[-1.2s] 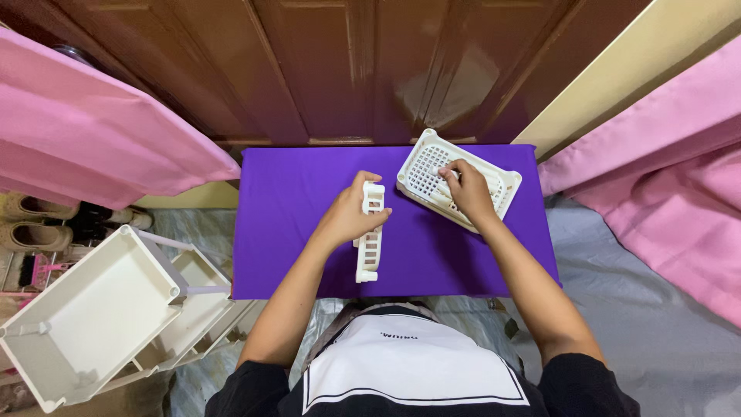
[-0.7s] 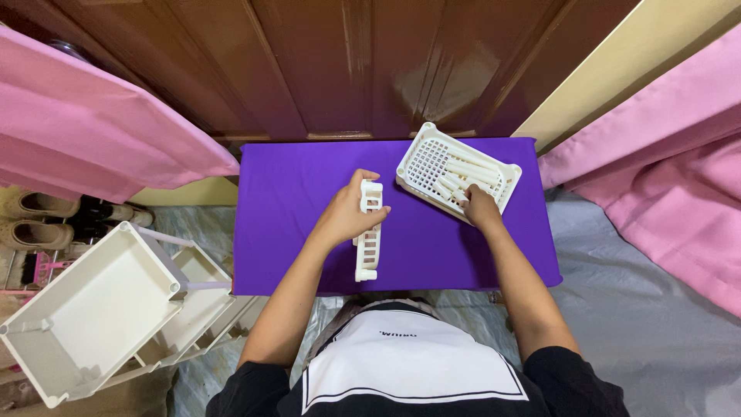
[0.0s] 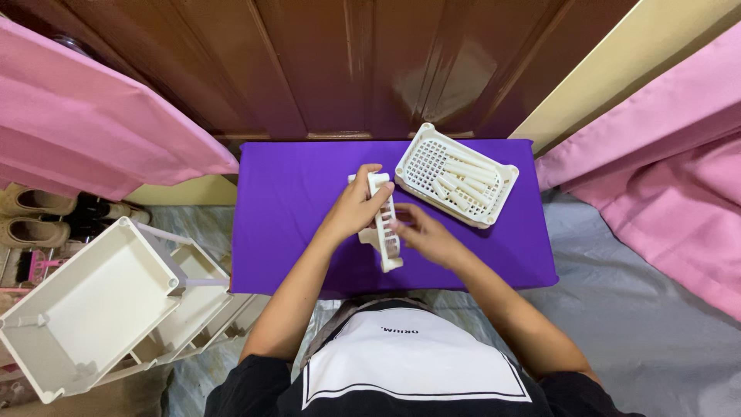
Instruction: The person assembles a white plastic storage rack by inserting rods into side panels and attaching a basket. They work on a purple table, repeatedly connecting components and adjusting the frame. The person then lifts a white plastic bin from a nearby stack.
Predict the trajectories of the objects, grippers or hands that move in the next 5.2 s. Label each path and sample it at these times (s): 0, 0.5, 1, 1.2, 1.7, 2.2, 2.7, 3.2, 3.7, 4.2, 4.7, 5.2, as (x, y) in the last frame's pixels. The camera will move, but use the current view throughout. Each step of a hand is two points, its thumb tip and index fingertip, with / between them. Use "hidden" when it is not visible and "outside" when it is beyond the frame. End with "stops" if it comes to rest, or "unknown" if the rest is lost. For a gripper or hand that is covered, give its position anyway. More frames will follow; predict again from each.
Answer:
white perforated plastic basket: (381, 222) (383, 219) (381, 221) (390, 223) (394, 216) (418, 216) (451, 185) (464, 166) (463, 162) (465, 160) (474, 155) (481, 148)
white plastic basket with rods: (456, 176) (456, 176) (456, 176) (456, 176) (456, 176) (456, 176) (456, 176) (456, 176) (457, 176) (457, 175) (466, 170) (474, 163)
left hand: (392, 186)/(380, 168) (398, 184)/(392, 160) (332, 218)/(308, 202) (326, 233)/(306, 218) (312, 218)/(297, 208) (337, 214)/(337, 206) (379, 173)/(375, 163) (403, 150)/(401, 147) (408, 147)/(406, 145) (409, 146)/(406, 145) (411, 150)/(408, 149) (418, 154)/(414, 154)
right hand: (392, 224)/(393, 207) (392, 240)/(411, 193) (436, 234)/(444, 196) (459, 229)/(461, 197) (462, 220)/(470, 195) (479, 225)/(484, 206) (499, 211)/(502, 203) (499, 197)/(506, 195) (496, 196)/(500, 192) (498, 192)/(501, 189) (507, 178)/(508, 174) (513, 165)/(512, 160)

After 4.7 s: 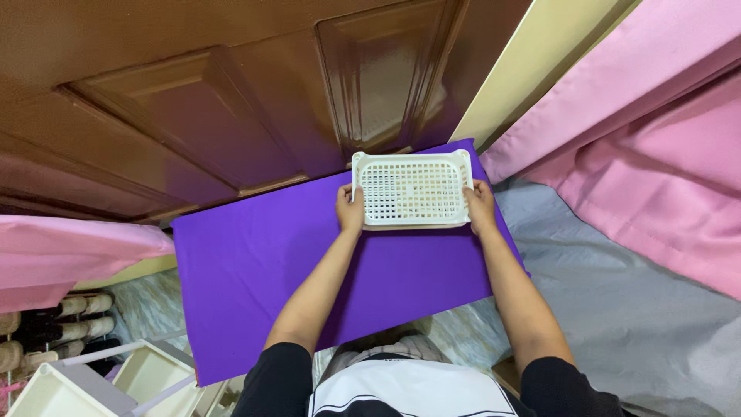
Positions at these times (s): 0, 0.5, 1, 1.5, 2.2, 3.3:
white perforated plastic basket: (412, 190) (418, 181) (419, 183) (406, 231) stops
white plastic basket with rods: (412, 200) (418, 191) (420, 195) (409, 238) stops
left hand: (358, 182)/(355, 180) (366, 184)/(362, 184) (370, 189)/(354, 185) (318, 277)/(313, 270) (239, 346)/(241, 340) outside/(103, 407)
right hand: (462, 184)/(463, 178) (465, 169)/(463, 164) (478, 161)/(487, 151) (435, 237)/(450, 220) (343, 290)/(339, 284) (252, 277)/(251, 272)

